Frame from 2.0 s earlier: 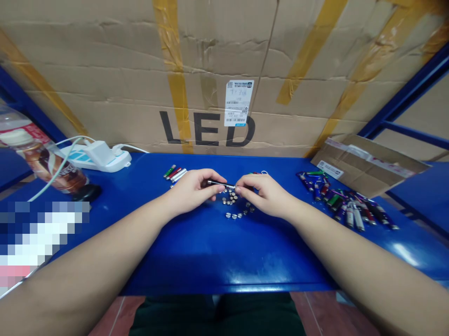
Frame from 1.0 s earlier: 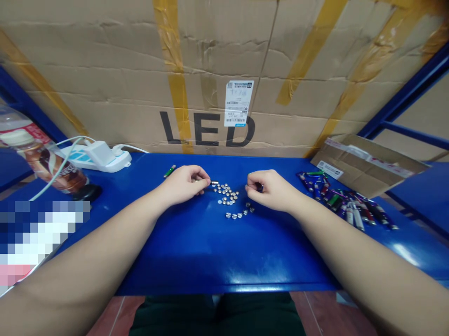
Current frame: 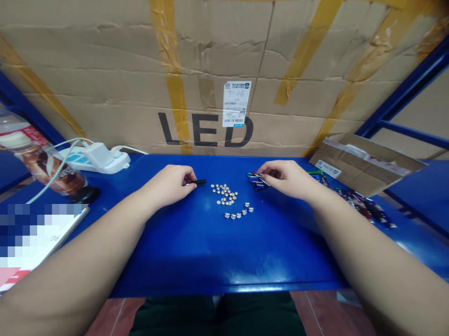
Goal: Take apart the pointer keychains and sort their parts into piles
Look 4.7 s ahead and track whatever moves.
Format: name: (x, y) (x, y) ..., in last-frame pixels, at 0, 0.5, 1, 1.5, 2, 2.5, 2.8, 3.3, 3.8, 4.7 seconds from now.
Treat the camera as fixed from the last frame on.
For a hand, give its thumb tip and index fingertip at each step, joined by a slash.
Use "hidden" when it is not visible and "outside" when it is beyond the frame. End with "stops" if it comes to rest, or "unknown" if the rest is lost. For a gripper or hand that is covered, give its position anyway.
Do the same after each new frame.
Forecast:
black pointer body: (197, 182) (188, 183) stops
purple pointer body: hidden hidden hidden hidden (302, 177) (295, 159) (237, 185) (227, 190) (229, 196) (218, 192)
purple carabiner: hidden hidden hidden hidden hidden (299, 149) (244, 172) (245, 179) (247, 186) (235, 184)
left hand: (195, 185)/(194, 184) (186, 187)/(188, 182) (184, 185)/(178, 164) (186, 184)/(178, 164) (188, 182)/(186, 166) (184, 155)/(185, 153) (229, 194)/(229, 178) (227, 191)/(232, 188) (229, 193)/(237, 190) (227, 185)/(231, 181)
right hand: (262, 178)/(257, 178) (271, 185)/(267, 184) (264, 201)/(262, 200) (274, 180)/(272, 180) (304, 174)/(307, 176) (298, 155)/(296, 144) (247, 185)/(257, 176) (237, 187)/(242, 173) (240, 192)/(242, 186) (241, 196)/(230, 189)

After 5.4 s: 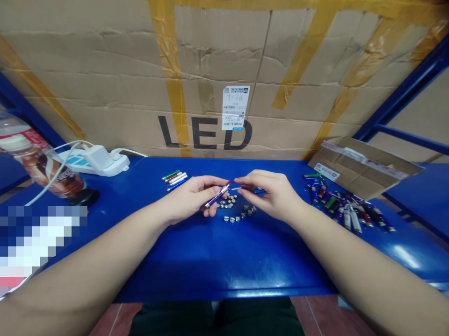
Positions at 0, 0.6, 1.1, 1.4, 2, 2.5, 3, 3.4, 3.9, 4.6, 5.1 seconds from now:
purple pointer body: (217, 196) (224, 206) (228, 208) (206, 194) (191, 187) (205, 189) (221, 193) (224, 190) (227, 192) (224, 188) (216, 188)
purple carabiner: (237, 188) (239, 184) (233, 179) (241, 174) (268, 192) (263, 196) hidden hidden hidden hidden hidden
silver end cap: hidden hidden hidden (214, 180) hidden hidden (235, 193) (237, 190) (234, 192) (234, 189) (231, 189)
left hand: (227, 187)/(232, 186) (235, 197)/(236, 189) (234, 197)/(231, 179) (217, 185)/(215, 177) (190, 192)/(194, 189) (215, 190)/(218, 185) (230, 196)/(232, 193) (228, 193)/(228, 190) (229, 186)/(222, 202) (227, 182)/(216, 192) (217, 173)/(205, 197)
right hand: (241, 189)/(235, 185) (241, 185)/(239, 184) (236, 187)/(236, 182) (243, 178)/(242, 171) (269, 191)/(271, 189) (252, 179)/(261, 187) (230, 194)/(236, 202) (233, 191)/(241, 198) (234, 195)/(239, 203) (233, 192)/(235, 198) (235, 191)/(238, 196)

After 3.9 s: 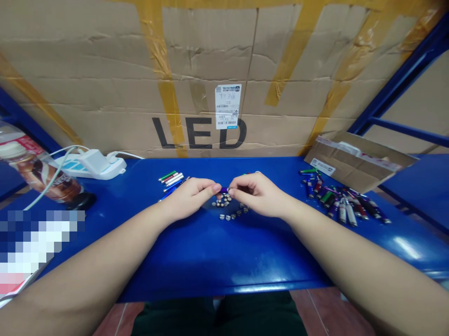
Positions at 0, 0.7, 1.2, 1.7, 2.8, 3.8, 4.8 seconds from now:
purple pointer body: (222, 190) (219, 187) (211, 187) (209, 190) (205, 189) (185, 181) (184, 187)
silver end cap: (229, 190) (228, 187) (227, 188) (242, 188) (254, 192) (254, 205) hidden
left hand: (223, 185)/(218, 201) (221, 181)/(211, 191) (211, 172)/(201, 197) (213, 184)/(200, 194) (209, 191)/(210, 189) (180, 189)/(177, 188) (184, 192)/(179, 175)
right hand: (228, 193)/(234, 201) (228, 190)/(230, 196) (230, 189)/(234, 194) (245, 189)/(251, 193) (260, 195)/(270, 195) (262, 207)/(260, 206) (241, 220)/(232, 210)

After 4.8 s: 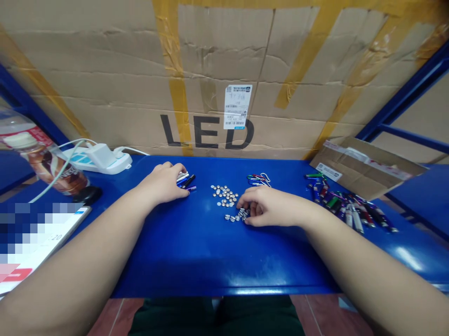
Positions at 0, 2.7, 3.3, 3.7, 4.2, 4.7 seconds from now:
green pointer body: (314, 175) (314, 175) (314, 175) (316, 174) (248, 180) (220, 190)
green carabiner: hidden hidden hidden hidden (257, 177) (239, 189)
left hand: (189, 191)/(185, 173) (192, 187)/(189, 167) (193, 185)/(191, 167) (193, 184)/(193, 167) (225, 195)/(227, 175) (228, 196)/(232, 190)
right hand: (246, 221)/(237, 211) outside (324, 174)/(315, 173) (322, 175)/(320, 177) (249, 182)/(249, 178) (232, 197)/(236, 189)

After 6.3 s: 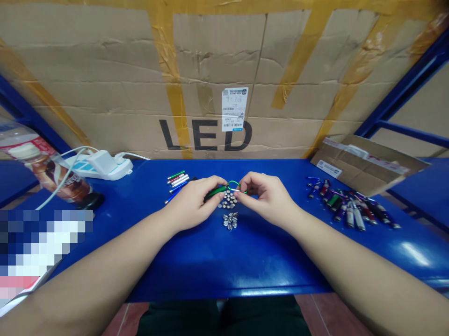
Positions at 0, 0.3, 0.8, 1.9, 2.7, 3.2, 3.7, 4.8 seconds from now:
green pointer body: (216, 191) (217, 193) (220, 197) (212, 188) (213, 181) (212, 181) (220, 185) (229, 195)
green carabiner: (236, 187) (237, 185) (237, 185) (262, 167) (264, 204) (259, 190) (253, 182) hidden
silver end cap: hidden hidden (232, 189) (221, 183) (215, 174) (214, 175) (226, 181) (237, 195)
left hand: (224, 194)/(228, 189) (225, 196)/(227, 191) (227, 200)/(228, 196) (227, 190)/(228, 185) (220, 188)/(221, 176) (217, 188)/(220, 179) (221, 194)/(223, 182) (230, 198)/(236, 196)
right hand: (234, 194)/(243, 194) (234, 191)/(234, 183) (234, 189)/(239, 184) (257, 168)/(264, 164) (267, 210)/(270, 204) (263, 191)/(259, 181) (256, 183)/(253, 176) (234, 194)/(241, 202)

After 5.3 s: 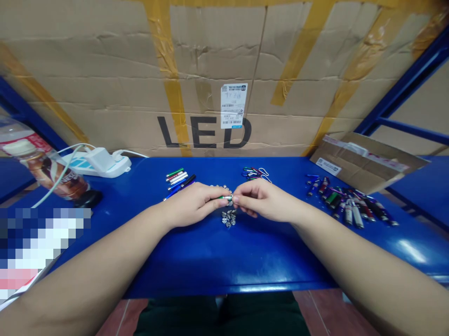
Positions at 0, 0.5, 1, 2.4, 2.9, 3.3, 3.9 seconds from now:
green pointer body: (224, 198) (217, 189) (223, 191) (197, 179) (187, 186) stops
silver end cap: (232, 198) (232, 191) (232, 191) (242, 191) hidden hidden hidden
left hand: (229, 202)/(235, 207) (225, 194)/(225, 191) (226, 184)/(222, 200) (193, 178)/(198, 177) (187, 190)/(191, 186) (196, 193)/(193, 168) (196, 185)/(194, 169)
right hand: (228, 201)/(237, 209) (231, 192)/(232, 200) (232, 194)/(234, 199) (247, 193)/(240, 193) (247, 198)/(246, 196) (248, 195)/(246, 197) (242, 199)/(235, 202)

